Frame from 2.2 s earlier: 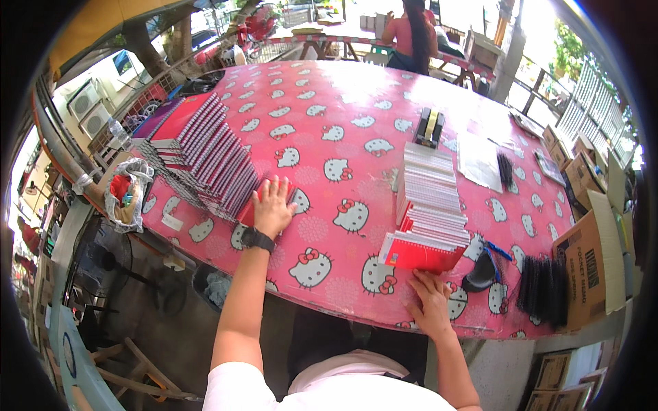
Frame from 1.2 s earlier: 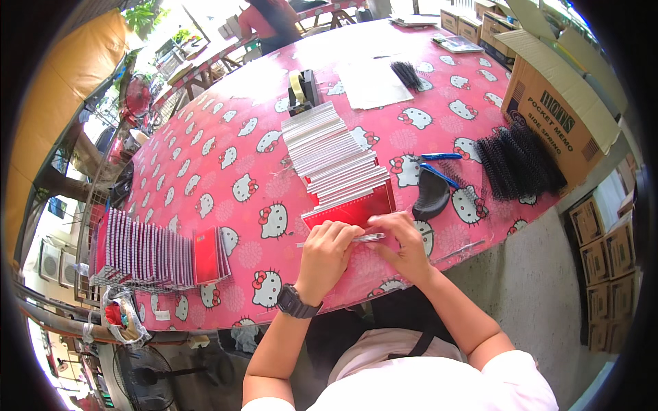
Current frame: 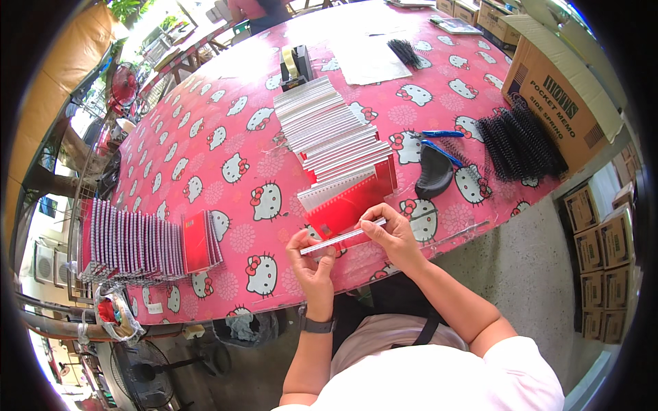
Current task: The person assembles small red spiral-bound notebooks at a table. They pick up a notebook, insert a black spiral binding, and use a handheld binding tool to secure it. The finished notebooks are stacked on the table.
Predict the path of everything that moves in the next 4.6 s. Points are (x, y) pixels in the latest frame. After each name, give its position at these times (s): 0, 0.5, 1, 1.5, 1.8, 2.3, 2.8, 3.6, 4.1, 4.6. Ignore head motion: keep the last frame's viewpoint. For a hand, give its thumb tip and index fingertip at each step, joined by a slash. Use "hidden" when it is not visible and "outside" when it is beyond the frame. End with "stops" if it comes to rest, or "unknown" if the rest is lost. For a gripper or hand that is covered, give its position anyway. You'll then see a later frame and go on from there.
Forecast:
small red notebook: (342, 237) (336, 230) (344, 238) (333, 220) (323, 212) (325, 218) (347, 208) stops
black spiral binding coil: hidden (458, 153) hidden hidden hidden (484, 122) (411, 191) (409, 199) (414, 212) (416, 211)
left hand: (335, 246)/(308, 234) (330, 235)/(311, 236) (345, 241)/(333, 222) (346, 216)/(349, 206) (337, 210)/(341, 201) (348, 216)/(345, 206) (374, 205)/(371, 198) (385, 211)/(377, 195) (384, 214)/(375, 203) (382, 211)/(376, 205)
right hand: (362, 225)/(361, 223) (372, 212)/(370, 210) (363, 215)/(357, 220) (379, 212)/(367, 197) (430, 167)/(427, 162) (470, 134)/(469, 123) (402, 197)/(392, 183) (394, 196)/(381, 175) (449, 169)/(464, 145) (456, 157)/(465, 134)

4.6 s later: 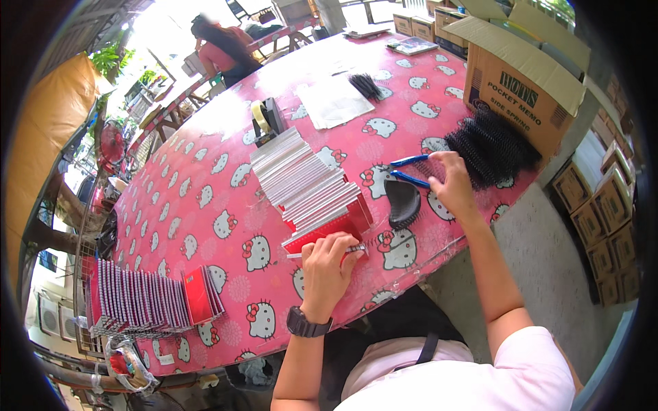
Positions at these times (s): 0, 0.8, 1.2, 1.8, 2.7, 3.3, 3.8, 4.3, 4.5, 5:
small red notebook: (327, 254) (330, 260) (336, 291) (339, 298) (341, 286) (347, 280) (339, 279) (343, 281) (341, 281) (304, 297)
black handheld binding tool: (402, 203) (401, 208) (371, 273) (347, 275) (339, 258) (363, 231) (400, 220) stops
black spiral binding coil: (386, 245) (385, 243) (409, 285) (387, 292) (357, 276) (355, 271) (342, 264) (323, 270) (316, 273) (299, 278)
left hand: (360, 249)/(353, 244) (350, 259)/(338, 248) (347, 294)/(336, 286) (349, 299)/(315, 255) (314, 280)/(308, 266) (315, 280)/(313, 268) (312, 273)/(311, 263) (309, 271)/(308, 266) (308, 270)/(307, 266) (255, 285)/(266, 278)
right hand: (426, 180)/(430, 157) (410, 225)/(399, 205) (404, 256)/(373, 273) (365, 282)/(358, 267) (343, 251)/(342, 255) (380, 235)/(366, 221) (346, 265)/(339, 248) (305, 276)/(313, 260) (308, 269)/(314, 259) (335, 259)/(336, 250)

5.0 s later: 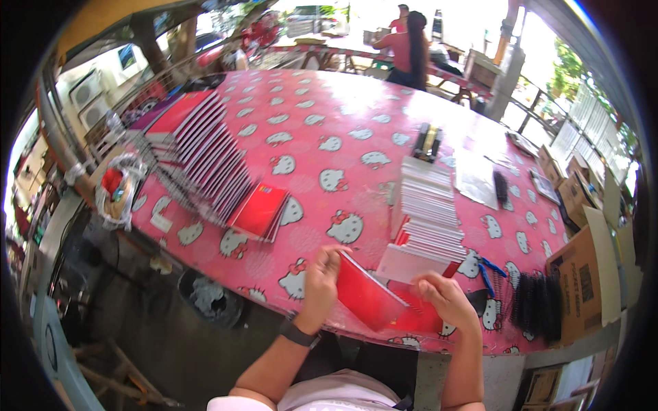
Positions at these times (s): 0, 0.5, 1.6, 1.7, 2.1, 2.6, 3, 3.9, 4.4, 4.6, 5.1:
small red notebook: (368, 295) (259, 185) (259, 209) stops
small red notebook: (413, 267) (413, 267) (407, 270) (406, 268) (396, 284) (394, 287) (394, 289) (389, 291) (391, 289) (390, 287) (386, 285)
black handheld binding tool: (476, 301) (476, 301) (476, 301) (476, 301) (476, 301) (476, 301) (476, 301) (476, 301) (476, 301) (476, 301) (464, 276)
blue-handled cutting pliers: (488, 271) (488, 271) (488, 271) (488, 271) (488, 271) (488, 271) (488, 271) (488, 271) (488, 271) (488, 271) (477, 263)
black spiral binding coil: (372, 277) (263, 202) (242, 202) stops
black spiral binding coil: hidden hidden hidden hidden hidden (508, 291) (505, 285) (435, 311) (438, 304) (440, 303) (443, 302)
left hand: (335, 252)/(346, 254) (225, 177)/(219, 176) (385, 264)/(382, 256) (386, 262)/(385, 253) (376, 284)/(373, 272) (394, 293)/(410, 285) (394, 299)/(408, 292) (404, 306)/(409, 296) (418, 302)/(415, 293) (413, 298)/(409, 291) (409, 299)/(410, 286)
right hand: (411, 287)/(411, 281) (392, 309)/(398, 285) (417, 295)/(424, 283) (412, 277)/(420, 266) (409, 289)/(415, 281) (466, 274)/(465, 273) (503, 282)/(503, 278) (424, 315)/(426, 294) (437, 294)/(440, 274) (452, 278)/(462, 260) (473, 277)/(479, 270)

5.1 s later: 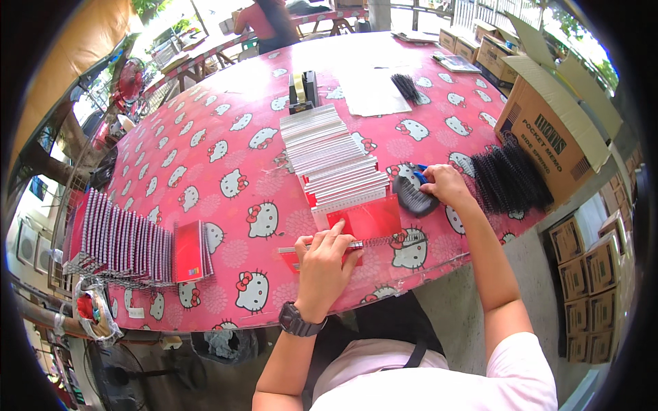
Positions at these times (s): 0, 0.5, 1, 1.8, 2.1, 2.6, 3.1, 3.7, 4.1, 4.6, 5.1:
small red notebook: (321, 255) (322, 257) (321, 263) (338, 279) (340, 275) (337, 272) (347, 263) (325, 245) (323, 270) (344, 270) (345, 268)
black handheld binding tool: (413, 193) (415, 198) (418, 204) (413, 268) (382, 267) (370, 235) (415, 202) (399, 221) (379, 225) (384, 252) (375, 251)
blue-handled cutting pliers: (422, 173) (347, 187) stops
black spiral binding coil: (391, 239) (392, 248) (390, 256) (414, 301) (399, 292) (393, 270) (413, 266) (370, 228) (381, 265) (390, 275) (387, 269)
left hand: (359, 252)/(351, 239) (361, 259)/(354, 246) (360, 266)/(352, 257) (353, 285)/(344, 277) (355, 281)/(346, 271) (356, 275)/(341, 243) (359, 268)/(357, 254) (329, 242)/(328, 227) (330, 269)/(333, 257) (344, 273)/(341, 260) (333, 266)/(300, 230)
right hand: (425, 188)/(428, 178) (371, 194)/(363, 182) (426, 226)/(426, 204) (432, 275)/(402, 265) (392, 274)/(377, 266) (381, 215)/(356, 211) (441, 204)/(408, 192) (406, 232)/(388, 204) (398, 222)/(369, 211) (403, 260)/(377, 255) (381, 262)/(365, 255)

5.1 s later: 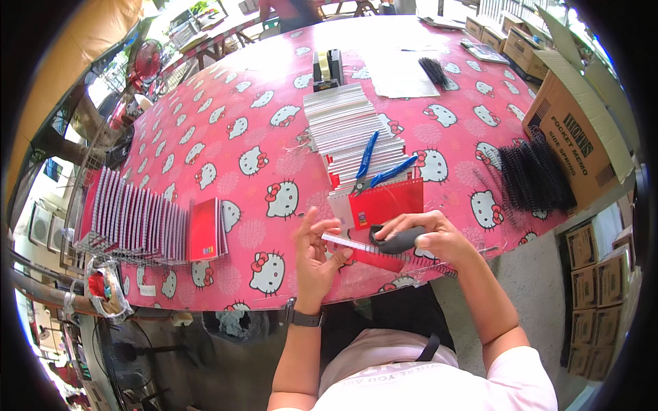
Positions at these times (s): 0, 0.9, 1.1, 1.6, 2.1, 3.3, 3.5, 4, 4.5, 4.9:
small red notebook: (365, 254) (362, 269) (361, 268) (351, 273) (350, 264) (348, 276) (305, 271) (177, 243) (203, 229) (196, 230)
black handheld binding tool: (399, 239) (393, 233) (393, 226) (392, 226) (412, 227) stops
black spiral binding coil: (409, 259) (391, 255) (386, 251) (384, 250) (380, 232) (344, 231) (338, 231) (190, 225) (185, 230) (182, 234)
left hand: (353, 252)/(321, 211) (345, 246)/(345, 224) (345, 245)/(345, 224) (338, 247)/(344, 238) (347, 235)/(345, 227) (344, 232)/(339, 228) (286, 236)/(289, 229) (154, 191)/(157, 190) (229, 224)/(200, 202) (342, 215)/(321, 192)
right hand: (404, 251)/(387, 242) (393, 245)/(372, 238) (395, 239)/(373, 231) (402, 254)/(394, 235) (369, 238)/(367, 217) (349, 240)/(342, 225) (366, 231)/(364, 190) (391, 199)/(394, 170) (387, 193)/(417, 150) (395, 187)/(414, 156)

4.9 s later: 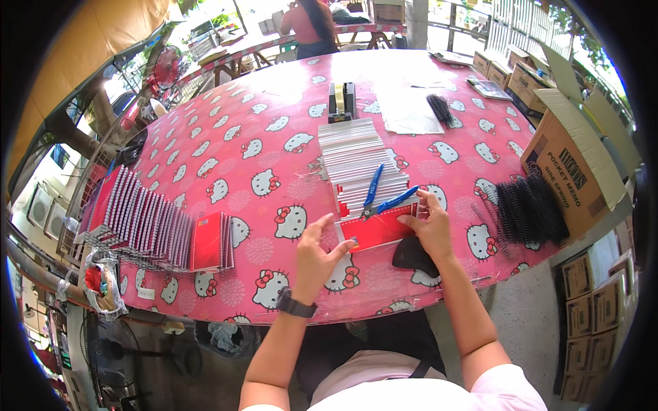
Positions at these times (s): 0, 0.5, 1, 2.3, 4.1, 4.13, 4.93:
small red notebook: (378, 229) (369, 232) (321, 254) (339, 277) (362, 250) (361, 249) (379, 249)
black handheld binding tool: (413, 256) (413, 256) (413, 256) (405, 262) (437, 185) stops
left hand: (347, 241)/(328, 218) (353, 235)/(340, 228) (311, 266)/(303, 258) (343, 283)/(356, 267) (366, 255)/(380, 243) (367, 256)/(381, 244) (390, 251)/(391, 243)
right hand: (397, 218)/(416, 190) (400, 196)/(399, 188) (394, 235)/(396, 217) (414, 289)/(415, 263) (474, 220)/(478, 213) (473, 219)/(477, 213) (507, 191)/(506, 184)

